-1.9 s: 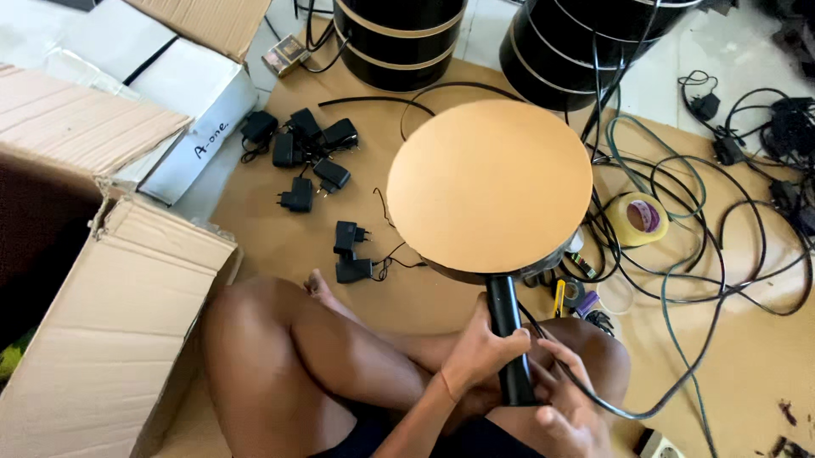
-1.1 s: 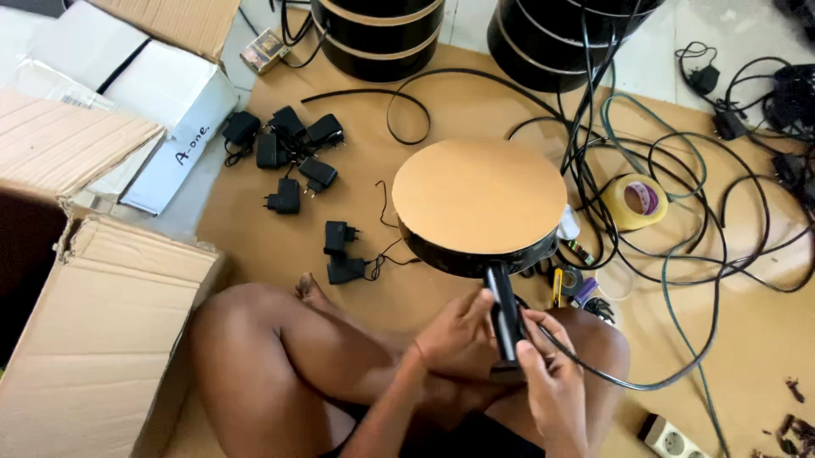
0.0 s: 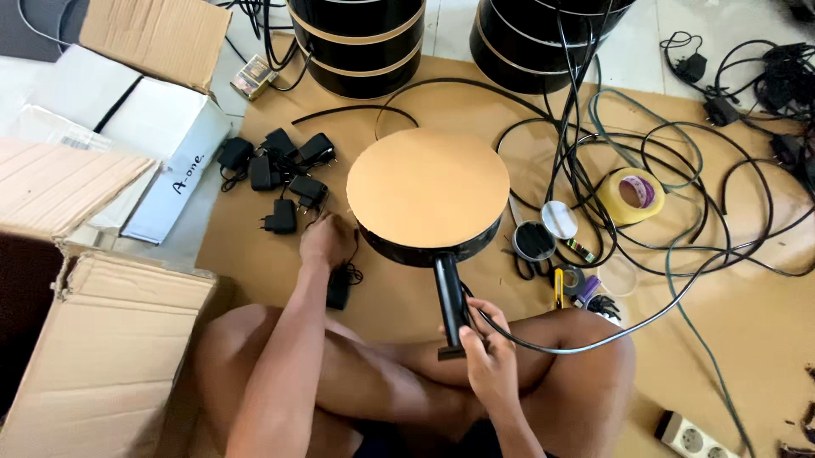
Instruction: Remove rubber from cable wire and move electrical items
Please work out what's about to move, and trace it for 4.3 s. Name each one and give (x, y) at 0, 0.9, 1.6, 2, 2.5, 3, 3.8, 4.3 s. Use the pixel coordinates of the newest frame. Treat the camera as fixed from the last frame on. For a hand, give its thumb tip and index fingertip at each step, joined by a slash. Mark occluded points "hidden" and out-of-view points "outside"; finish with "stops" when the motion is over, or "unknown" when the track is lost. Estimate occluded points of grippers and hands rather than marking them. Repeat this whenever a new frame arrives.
round tan-faced light box with black bracket: (428, 191) (415, 178) (420, 193) (420, 179) stops
black power cable with plug: (611, 337) (600, 291) (615, 298) (603, 282) (561, 302) (593, 337) (566, 281) (563, 271)
left hand: (341, 228)/(337, 218) (388, 223)/(355, 214) (384, 233)/(355, 243) (415, 240)/(379, 235) (425, 269)/(414, 275) (486, 299)/(481, 282) (360, 238)/(366, 231) (346, 188)/(349, 187)
right hand: (468, 328)/(452, 312) (424, 311)/(431, 290) (435, 336)/(444, 314) (425, 313)/(436, 294) (566, 304)/(572, 300) (606, 323)/(608, 309) (758, 318)/(752, 295) outside

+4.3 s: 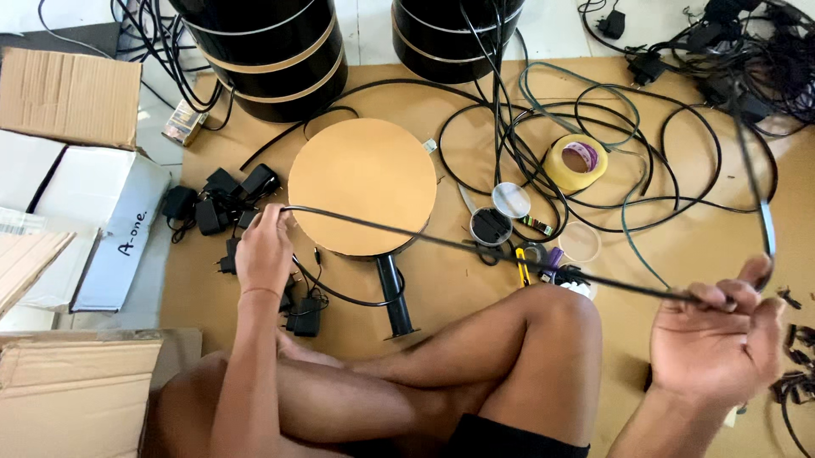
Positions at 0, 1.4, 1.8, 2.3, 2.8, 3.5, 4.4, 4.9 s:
round tan-faced light box with black bracket: (362, 187) (362, 187) (362, 187) (364, 185) (401, 155) outside (755, 208) (776, 192)
black power cable with plug: (497, 254) outside (394, 444) (338, 402) (324, 399) (652, 359) (634, 322) (625, 299)
left hand: (280, 217)/(285, 214) (300, 244)/(287, 204) (310, 243)/(313, 240) (305, 238)/(320, 243) (314, 244)/(321, 238) (434, 329)/(438, 317) (436, 324)/(442, 326) (437, 323)/(440, 323)
right hand: (777, 301)/(761, 262) (477, 351)/(463, 309) (433, 331)/(447, 307) (381, 305)/(416, 287) (421, 316)/(430, 284) (761, 288)/(775, 295) (713, 274)/(732, 290) (658, 281)/(674, 260)

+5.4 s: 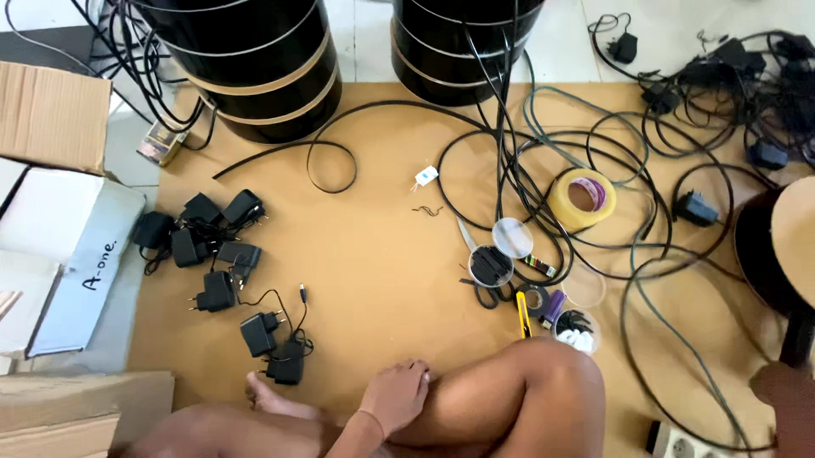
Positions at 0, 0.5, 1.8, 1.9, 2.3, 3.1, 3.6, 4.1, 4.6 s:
round tan-faced light box with black bracket: (782, 244) (762, 265) stops
round tan-faced light box without bracket: hidden hidden (442, 7) (381, 85) outside (312, 363) (343, 348) (335, 311) (314, 324)
left hand: (424, 378)/(423, 377) (426, 382)/(424, 375) (392, 328)/(392, 318) (333, 309)/(347, 291) (287, 320)/(297, 307) (304, 301)/(307, 299) (311, 306)/(327, 299) (342, 308)/(374, 314) (409, 322)/(407, 324)
right hand: (780, 354)/(788, 346) (526, 49)/(538, 63) (521, 130)/(522, 141) (503, 212)/(496, 209) (418, 304)/(429, 298) (430, 326)/(440, 283) (420, 323)/(428, 283) (409, 322)/(432, 292) (403, 345)/(407, 332)

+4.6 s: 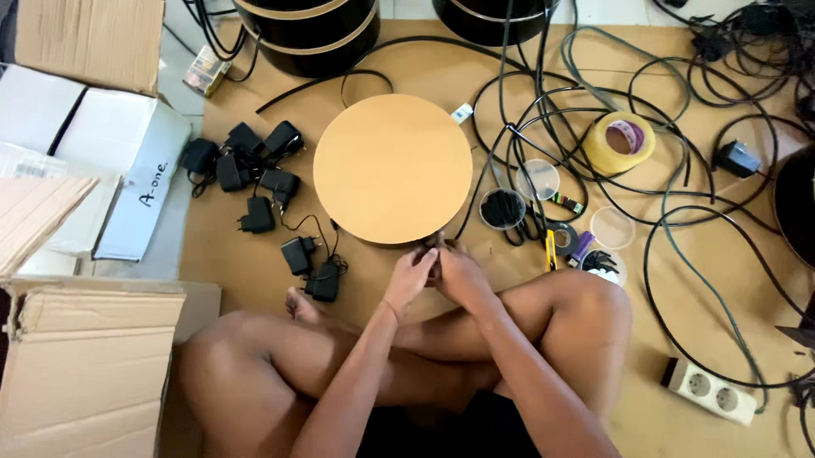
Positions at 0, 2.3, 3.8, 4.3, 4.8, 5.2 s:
black cable with cut end: (494, 146) (697, 275) (497, 319) (546, 311) (515, 347) (454, 299)
left hand: (439, 250)/(436, 255) (450, 274)/(446, 237) (476, 348)/(469, 321) (378, 326)/(393, 322) (395, 278)/(387, 246) (398, 291)/(444, 282)
right hand: (434, 269)/(438, 258) outside (453, 356)/(447, 336) (802, 322)/(789, 286) unknown

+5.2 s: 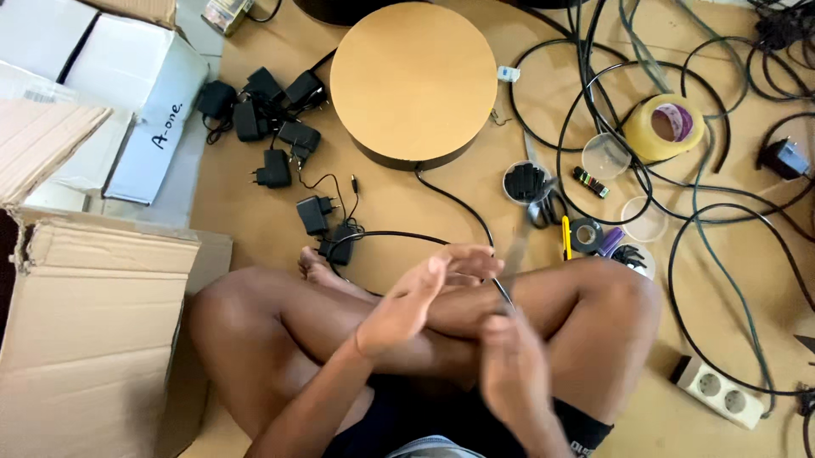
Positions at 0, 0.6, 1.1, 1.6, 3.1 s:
black cable with cut end: (490, 274) (410, 250) (440, 248) stops
yellow utility knife: (567, 238) hidden hidden (534, 248) (565, 222)
left hand: (439, 258)/(483, 254) (353, 193)/(357, 199) (398, 219)/(395, 216) (399, 215)/(407, 211) (420, 230)/(419, 225)
right hand: (501, 325)/(478, 332) (564, 231)/(558, 227) (543, 222)/(535, 197) (539, 220)/(546, 193) (516, 249)/(533, 210)

